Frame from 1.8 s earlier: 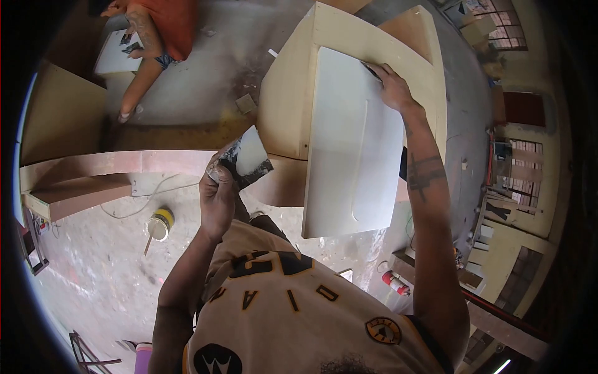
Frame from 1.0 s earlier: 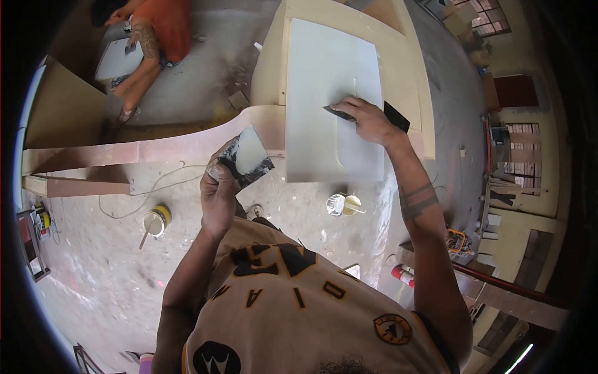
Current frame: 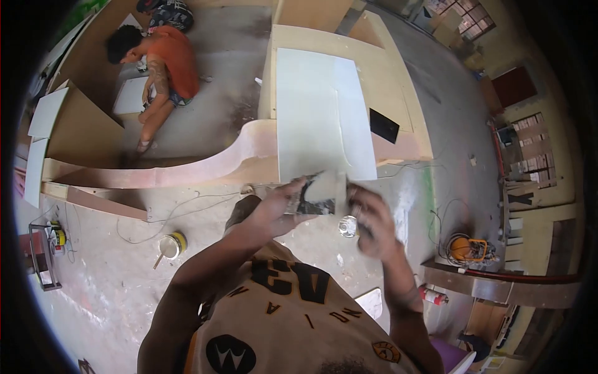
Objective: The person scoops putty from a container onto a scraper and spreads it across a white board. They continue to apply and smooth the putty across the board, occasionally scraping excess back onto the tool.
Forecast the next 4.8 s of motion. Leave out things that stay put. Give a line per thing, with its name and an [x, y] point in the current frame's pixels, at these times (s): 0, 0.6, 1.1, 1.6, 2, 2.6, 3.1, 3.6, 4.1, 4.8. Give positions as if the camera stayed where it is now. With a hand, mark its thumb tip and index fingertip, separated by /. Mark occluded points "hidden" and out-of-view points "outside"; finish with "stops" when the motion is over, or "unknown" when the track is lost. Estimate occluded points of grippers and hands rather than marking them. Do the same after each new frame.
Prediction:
putty-smeared metal scraper: [316, 194] [306, 121] [279, 120] [263, 129] [264, 129] [264, 129] [270, 123] [266, 128] [292, 144] [283, 207]
dark metal scraper: [349, 198] [350, 140] [348, 75] [339, 66] [333, 61] [332, 61] [331, 64] [338, 61] [335, 71] [344, 137]
left hand: [299, 177]/[314, 178] [304, 134]/[308, 117] [275, 140]/[286, 113] [263, 137]/[262, 125] unknown
right hand: [354, 218]/[345, 201] [355, 141]/[351, 131] [352, 83]/[349, 73] [350, 71]/[339, 61] [344, 68]/[336, 57] [343, 67]/[334, 56] [345, 68]/[333, 60] [348, 67]/[339, 57] [348, 75]/[336, 70] [362, 140]/[343, 132]

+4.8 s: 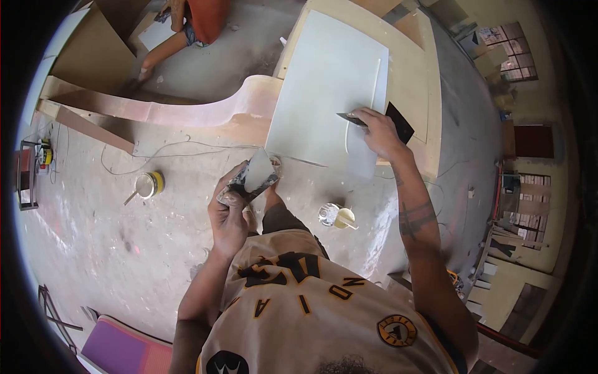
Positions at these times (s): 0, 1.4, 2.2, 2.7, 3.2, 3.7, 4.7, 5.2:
putty-smeared metal scraper: [254, 178] [306, 190] [301, 114] [301, 104] [301, 104] [298, 103] [277, 112] [282, 117]
dark metal scraper: [352, 120] [365, 202] [389, 50] [385, 50] stops
left hand: [234, 192]/[245, 168] [292, 217]/[307, 180] [307, 126]/[309, 106] [306, 112]/[306, 96] [305, 110]/[303, 96] [303, 112]/[301, 97] [281, 121]/[281, 103] [281, 124]/[286, 105]
right hand: [371, 130]/[353, 114] [368, 211]/[366, 191] [391, 56]/[389, 44] [397, 61]/[389, 47] [394, 57]/[387, 45] [390, 58]/[384, 44] [387, 59]/[385, 45] [391, 56]/[385, 47]

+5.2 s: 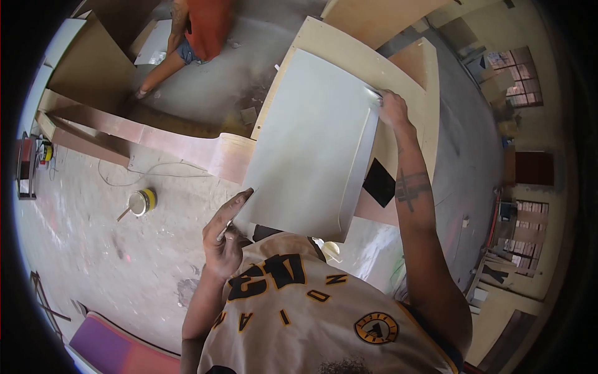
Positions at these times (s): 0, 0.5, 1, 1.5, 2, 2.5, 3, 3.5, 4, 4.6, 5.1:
putty-smeared metal scraper: [235, 217] [230, 252] [234, 273] [252, 265] [288, 267] [250, 229] [235, 239] [233, 259] [245, 274] [263, 275] [256, 251]
dark metal scraper: [375, 94] [364, 137] [345, 207] [342, 260] [311, 285] [393, 108] [369, 95] [344, 166] [330, 244] [299, 273] [385, 122]
left hand: [233, 227]/[241, 200] [226, 265]/[237, 238] [225, 287]/[236, 263] [235, 272]/[249, 255] [274, 251]/[291, 245] [218, 216]/[239, 203] [205, 229]/[222, 218] [209, 245]/[225, 236] [224, 262]/[242, 253] [243, 264]/[265, 258] [225, 244]/[244, 232]
right hand: [384, 103]/[379, 92] [374, 150]/[369, 138] [356, 222]/[351, 205] [348, 271]/[344, 257] [305, 296]/[299, 286] [393, 118]/[393, 101] [378, 109]/[369, 92] [359, 176]/[344, 163] [354, 257]/[338, 242] [293, 289]/[288, 275] [395, 140]/[392, 118]

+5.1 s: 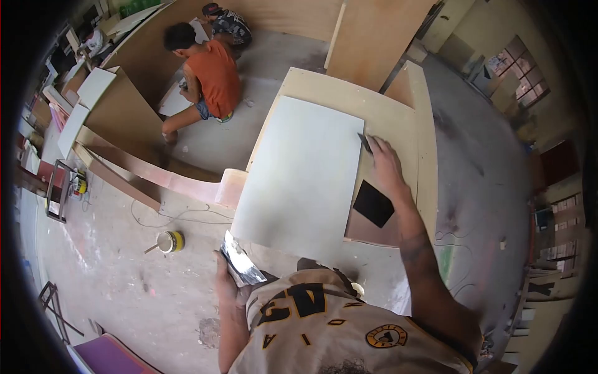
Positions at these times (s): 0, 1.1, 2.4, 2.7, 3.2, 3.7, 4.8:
putty-smeared metal scraper: [242, 261] [280, 268] [251, 231] [266, 193] [257, 150] [262, 194] [260, 324]
dark metal scraper: [364, 143] [355, 106] [406, 168] [423, 209] [420, 213] [334, 216] [289, 333]
white rectangular board: [301, 176] [300, 175] [322, 182] [339, 186] [343, 177] stops
left hand: [214, 251]/[232, 242] [250, 269]/[269, 253] [229, 208]/[246, 208] [254, 164]/[264, 177] [246, 127]/[267, 135] [233, 180]/[253, 182] [246, 308]/[264, 309]
right hand: [378, 158]/[370, 138] [355, 97]/[350, 91] [407, 166]/[402, 159] [426, 208]/[420, 199] [426, 213]/[423, 209] [341, 213]/[341, 204] [290, 347]/[278, 338]

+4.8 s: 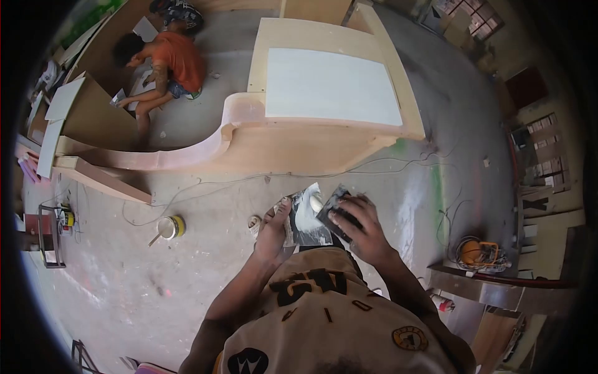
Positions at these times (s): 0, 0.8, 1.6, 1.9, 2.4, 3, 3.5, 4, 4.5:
putty-smeared metal scraper: [305, 217] [353, 273] [352, 262] [349, 254] [347, 249] [350, 221] [353, 224] [362, 222] [402, 230]
dark metal scraper: [338, 211] [390, 264] [367, 235] [368, 232] [367, 237] [398, 254] [379, 255] [380, 237] [399, 239]
putty-coated wooden stick: hidden [379, 224] [364, 221] [362, 219] [360, 223] [383, 224] [378, 226] [375, 216] [375, 216]
left hand: [285, 201]/[303, 198] [343, 267]/[346, 268] [345, 260]/[348, 260] [341, 251]/[344, 251] [341, 247]/[344, 248] [347, 215]/[349, 217] [349, 221]/[350, 221] [357, 221]/[359, 221] [396, 239]/[405, 230]
right hand: [343, 233]/[330, 218] [394, 259]/[396, 256] [366, 220]/[369, 223] [363, 219]/[365, 221] [360, 227]/[360, 227] [391, 237]/[391, 241] [378, 239]/[379, 235] [378, 225]/[376, 231] [403, 228]/[394, 226]

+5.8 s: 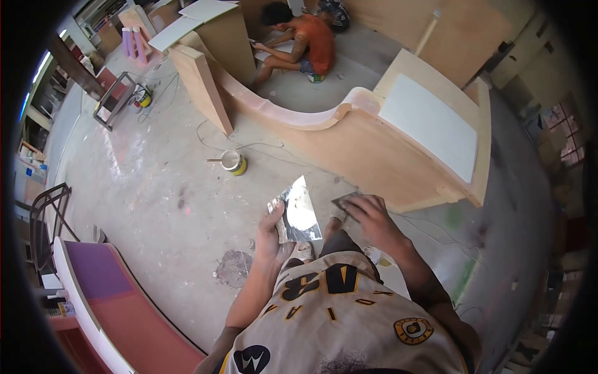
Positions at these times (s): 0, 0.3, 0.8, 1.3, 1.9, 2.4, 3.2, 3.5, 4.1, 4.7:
putty-smeared metal scraper: [298, 211] [339, 151] [376, 101] [353, 63] [402, 106] [370, 76] [368, 64] stops
dark metal scraper: [347, 204] [392, 143] [395, 115] [386, 89] [423, 85] [404, 76] [407, 90] [409, 82] stops
left hand: [279, 202]/[294, 195] [315, 144]/[328, 140] [360, 100]/[360, 104] [339, 55]/[346, 61] [394, 96]/[393, 99] [365, 66]/[368, 74] [365, 56]/[366, 64] stops
right hand: [355, 218]/[349, 200] [406, 149]/[403, 142] [407, 118]/[397, 107] [392, 88]/[392, 87] [429, 82]/[427, 84] [410, 83]/[406, 73] [417, 95]/[412, 88] [418, 89]/[414, 81] stops

